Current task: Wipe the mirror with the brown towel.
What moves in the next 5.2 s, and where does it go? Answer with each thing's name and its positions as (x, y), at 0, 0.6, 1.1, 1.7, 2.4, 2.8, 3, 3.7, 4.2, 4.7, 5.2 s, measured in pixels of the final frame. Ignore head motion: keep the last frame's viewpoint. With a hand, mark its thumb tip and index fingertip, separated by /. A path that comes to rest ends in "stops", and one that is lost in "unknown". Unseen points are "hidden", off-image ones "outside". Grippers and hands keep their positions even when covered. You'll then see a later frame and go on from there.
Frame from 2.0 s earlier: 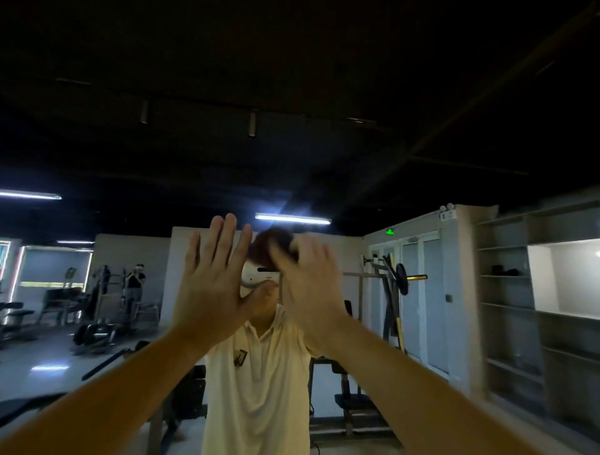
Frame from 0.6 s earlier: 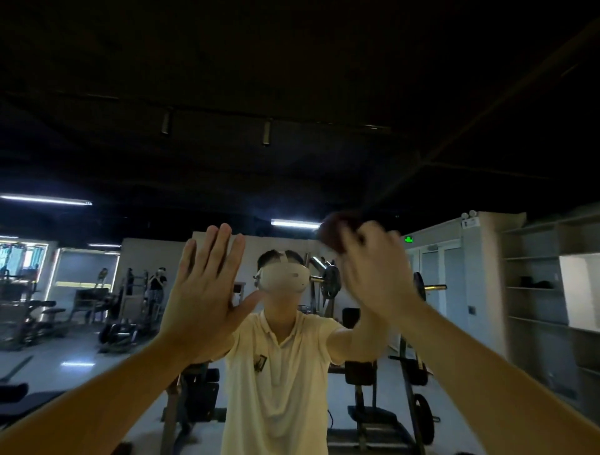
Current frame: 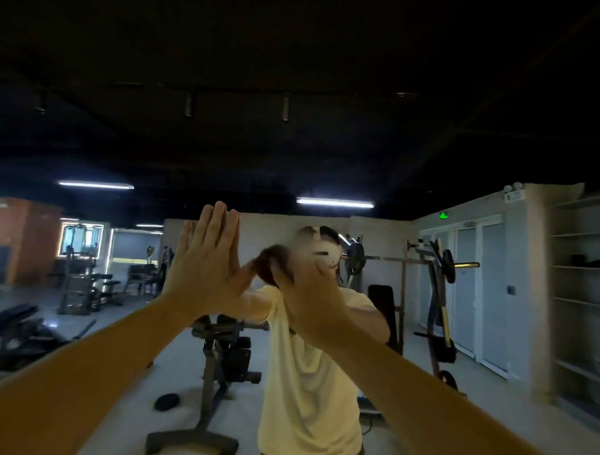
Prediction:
brown towel: (274, 264) (304, 236) (350, 254) (249, 329) (234, 397) (311, 393) (197, 430) outside (302, 386) (158, 388) (220, 252)
left hand: (259, 259)/(231, 212) (248, 364)/(228, 276) (189, 346)/(175, 277) (187, 351)/(174, 276) (191, 372)/(173, 301) (194, 447)/(172, 347) (193, 445)/(170, 349) (191, 447)/(170, 350) (184, 437)/(174, 351) (153, 320)/(150, 274) (171, 280)/(158, 234)
right hand: (286, 298)/(280, 261) (303, 264)/(311, 234) (350, 275)/(359, 249) (251, 358)/(252, 336) (242, 432)/(241, 403) (306, 427)/(320, 400) outside/(200, 438) outside (296, 413)/(314, 383) (174, 420)/(162, 382) (208, 272)/(230, 244)

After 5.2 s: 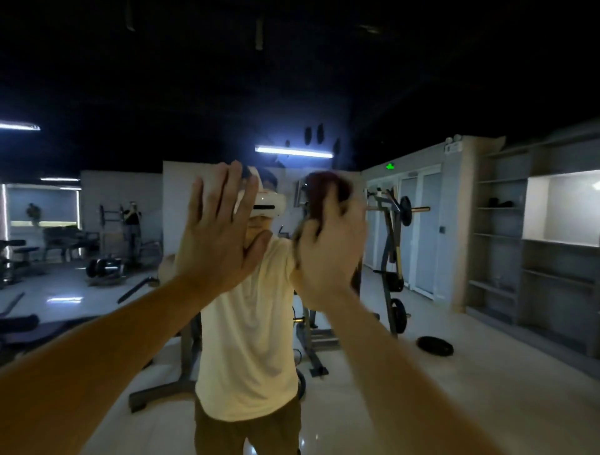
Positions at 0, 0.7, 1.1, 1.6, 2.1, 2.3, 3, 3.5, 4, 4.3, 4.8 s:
brown towel: (325, 192) (285, 184) (360, 85) (332, 82) (267, 128) (303, 35) (206, 117) (273, 58) (339, 94) (242, 80) (365, 121)
left hand: (268, 227)/(246, 174) (262, 224)/(245, 174) (237, 181)/(210, 119) (238, 182)/(210, 120) (239, 184)/(210, 124) (238, 184)/(210, 127) (183, 196)/(141, 138) (183, 202)/(143, 142) (182, 202)/(143, 144) stops
right hand: (316, 214)/(333, 184) (285, 209)/(292, 176) (365, 104)/(380, 71) (338, 100)/(347, 76) (275, 141)/(271, 121) (304, 53)/(313, 24) (216, 162)/(215, 111) (272, 77)/(288, 49) (345, 107)/(358, 84) (236, 113)/(249, 76) (364, 136)/(380, 114)

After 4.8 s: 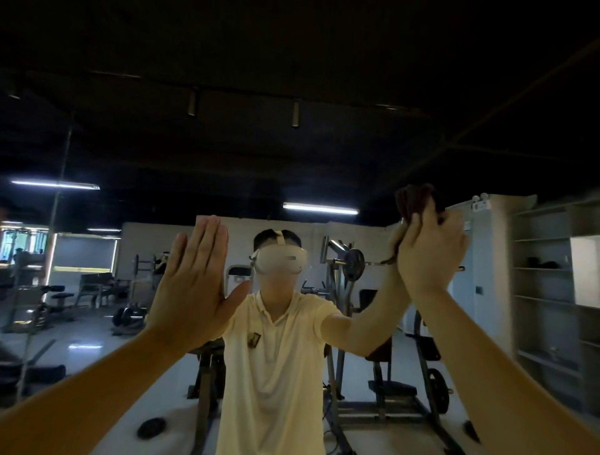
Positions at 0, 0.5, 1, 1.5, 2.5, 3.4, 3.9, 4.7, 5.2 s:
brown towel: (415, 204) (259, 264) (381, 278) (337, 327) (414, 402) outside outside outside (295, 419)
left hand: (250, 279)/(218, 227) (247, 304)/(217, 242) (276, 353)/(234, 277) (251, 427)/(216, 329) outside/(201, 387) outside/(201, 389) outside/(201, 389) outside/(199, 392) outside/(198, 394)
right hand: (416, 217)/(429, 198) (268, 301)/(268, 260) (371, 292)/(384, 280) (331, 347)/(332, 343) (418, 427)/(426, 393) outside outside outside outside/(302, 414)

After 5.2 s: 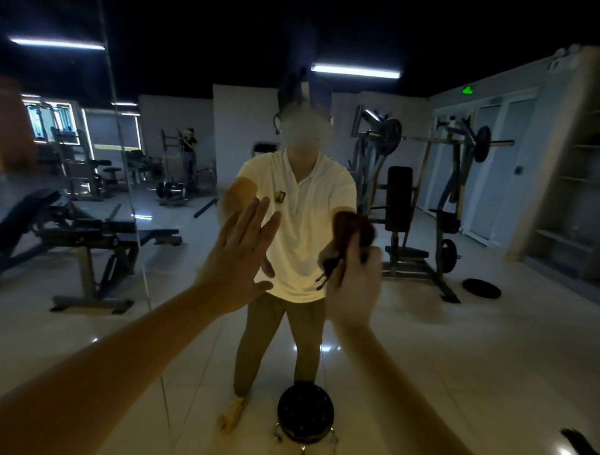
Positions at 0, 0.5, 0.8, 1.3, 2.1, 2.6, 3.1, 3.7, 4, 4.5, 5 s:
brown towel: (352, 235) (302, 197) (361, 131) (329, 13) (300, 2) outside outside outside outside outside outside
left hand: (274, 282)/(272, 211) (230, 162)/(205, 106) (235, 158)/(202, 100) (233, 158)/(204, 99) (217, 90)/(180, 23) (216, 90)/(180, 22) (217, 92)/(180, 25) (215, 94)/(180, 26) (214, 91)/(178, 24) (217, 92)/(181, 24) (150, 84)/(98, 11)
right hand: (342, 262)/(358, 231) (306, 211)/(309, 202) (349, 153)/(373, 124) (336, 50)/outside (293, 43)/outside outside outside (338, 3)/outside outside (348, 27)/(368, 1) (175, 22)/outside

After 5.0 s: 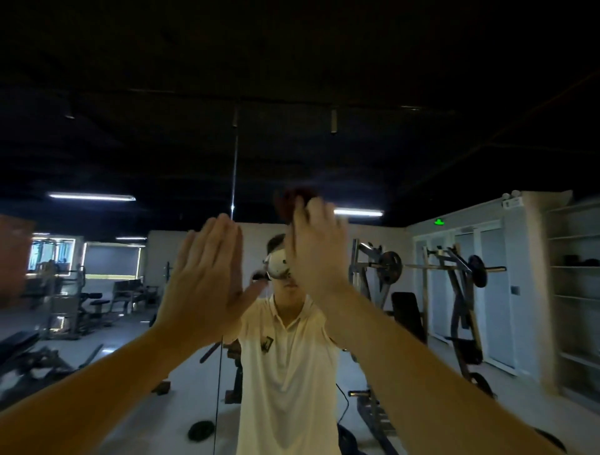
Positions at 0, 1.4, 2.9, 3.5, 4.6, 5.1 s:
brown towel: (295, 204) (233, 238) (240, 239) (269, 271) (365, 323) (219, 428)
left hand: (263, 277)/(229, 225) (240, 303)/(204, 230) (238, 317)/(201, 233) (229, 311)/(192, 246) (207, 440)/(173, 323) (206, 433)/(171, 324)
right hand: (289, 230)/(301, 207) (252, 266)/(239, 236) (247, 287)/(245, 245) (278, 305)/(274, 276) (374, 349)/(378, 331) outside/(226, 437)

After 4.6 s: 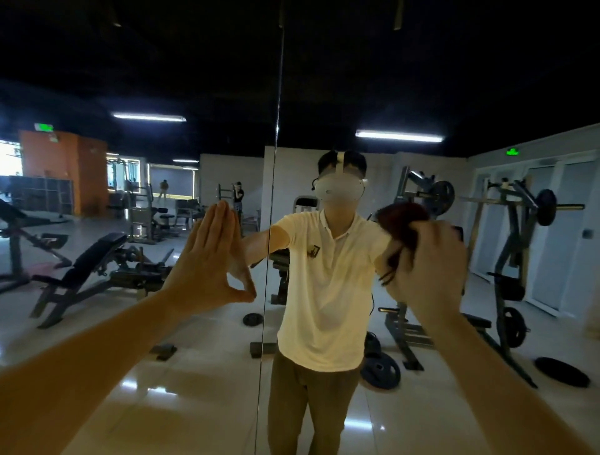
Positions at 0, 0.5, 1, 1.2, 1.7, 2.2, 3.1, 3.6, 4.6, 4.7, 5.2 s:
brown towel: (401, 226) (268, 294) (394, 287) (284, 305) (429, 348) (300, 381) (287, 389) (252, 319) (262, 72) (257, 76) (249, 55)
left hand: (260, 298)/(230, 212) (258, 294)/(228, 213) (242, 346)/(234, 269) (250, 353)/(235, 282) (251, 347)/(234, 281) (252, 345)/(234, 282) (239, 335)/(233, 281) (207, 309)/(211, 262) (191, 148)/(166, 98) (192, 150)/(163, 98) (192, 155)/(164, 104)
right hand: (407, 250)/(413, 234) (276, 315)/(273, 300) (384, 310)/(406, 296) (284, 328)/(293, 310) (423, 375)/(445, 362) (305, 400)/(306, 389) (286, 416)/(290, 395) (271, 330)/(257, 320) (280, 78)/(272, 58) (274, 97)/(270, 76) (262, 69)/(265, 46)

